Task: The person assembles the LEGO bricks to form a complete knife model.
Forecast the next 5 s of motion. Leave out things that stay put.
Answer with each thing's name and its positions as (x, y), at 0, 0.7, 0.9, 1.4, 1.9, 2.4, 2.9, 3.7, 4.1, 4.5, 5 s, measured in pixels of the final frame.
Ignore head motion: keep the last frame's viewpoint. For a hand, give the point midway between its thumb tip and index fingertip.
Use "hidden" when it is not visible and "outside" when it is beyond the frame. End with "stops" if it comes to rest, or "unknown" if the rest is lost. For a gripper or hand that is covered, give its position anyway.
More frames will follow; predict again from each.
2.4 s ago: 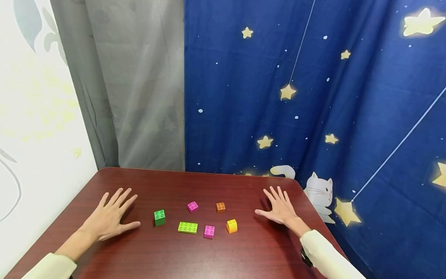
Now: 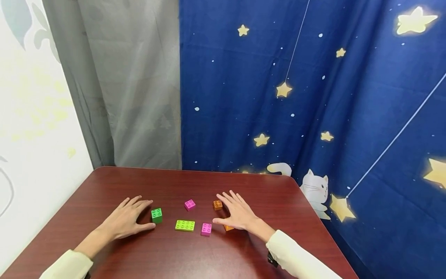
dark green square brick: (157, 215) (157, 215) (157, 215) (157, 215) (157, 215) (158, 216) (162, 216) (171, 217) (173, 220) stops
lime green long plate: (185, 226) (185, 226) (185, 226) (185, 226) (185, 226) (185, 224) (188, 217) (185, 210) (179, 212) (177, 213) (175, 214)
left hand: (149, 214) (154, 216) (154, 216) (155, 216) (154, 218) (154, 218) (159, 219) (167, 220) stops
right hand: (211, 209) (192, 217) (188, 220) (180, 223) (178, 226) (178, 227) (182, 220) (180, 212) (174, 214) (172, 215) (169, 216)

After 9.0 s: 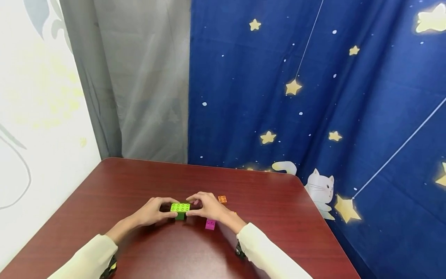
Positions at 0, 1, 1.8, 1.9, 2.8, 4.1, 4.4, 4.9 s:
dark green square brick: (180, 215) (185, 215) (190, 215) stops
lime green long plate: (180, 208) (185, 207) (190, 208) stops
pink square brick: (210, 224) (210, 224) (211, 221) (211, 220) (207, 205) (193, 203) stops
left hand: (174, 210) (180, 211) (185, 211) stops
right hand: (182, 208) (203, 220) (206, 224) (207, 221) (202, 207) (187, 205) stops

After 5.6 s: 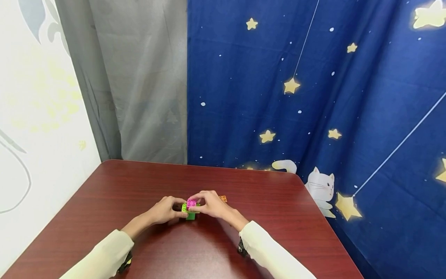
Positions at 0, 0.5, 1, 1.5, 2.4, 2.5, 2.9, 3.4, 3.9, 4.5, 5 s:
dark green square brick: (191, 215) (191, 216) (191, 216) (191, 216) (191, 216) (191, 216) (193, 216) (197, 215) stops
lime green long plate: (190, 209) (191, 209) (190, 209) (191, 209) (191, 209) (191, 209) (193, 208) (197, 208) stops
right hand: (184, 207) (185, 206) (185, 207) (184, 208) (195, 207) (198, 207) (210, 209) (223, 214) (228, 218) (226, 213) (222, 205)

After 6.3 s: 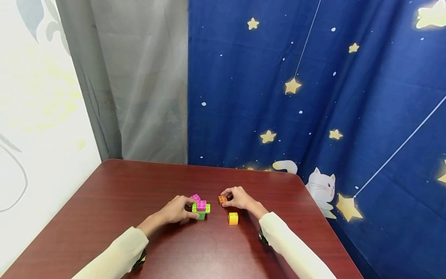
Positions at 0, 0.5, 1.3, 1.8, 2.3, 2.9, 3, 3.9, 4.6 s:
orange square plate: (223, 199) (221, 199) (213, 199) (210, 199) (206, 200) stops
right hand: (218, 202) (216, 201) (207, 202) (203, 202) (200, 203) (199, 202) (198, 203) stops

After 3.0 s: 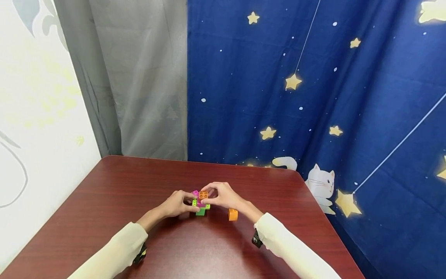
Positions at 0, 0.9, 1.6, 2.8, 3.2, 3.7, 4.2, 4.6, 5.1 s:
right hand: (198, 199) (196, 200) (196, 202) (195, 200) (195, 200) (195, 201) (196, 201) (195, 197) (193, 189)

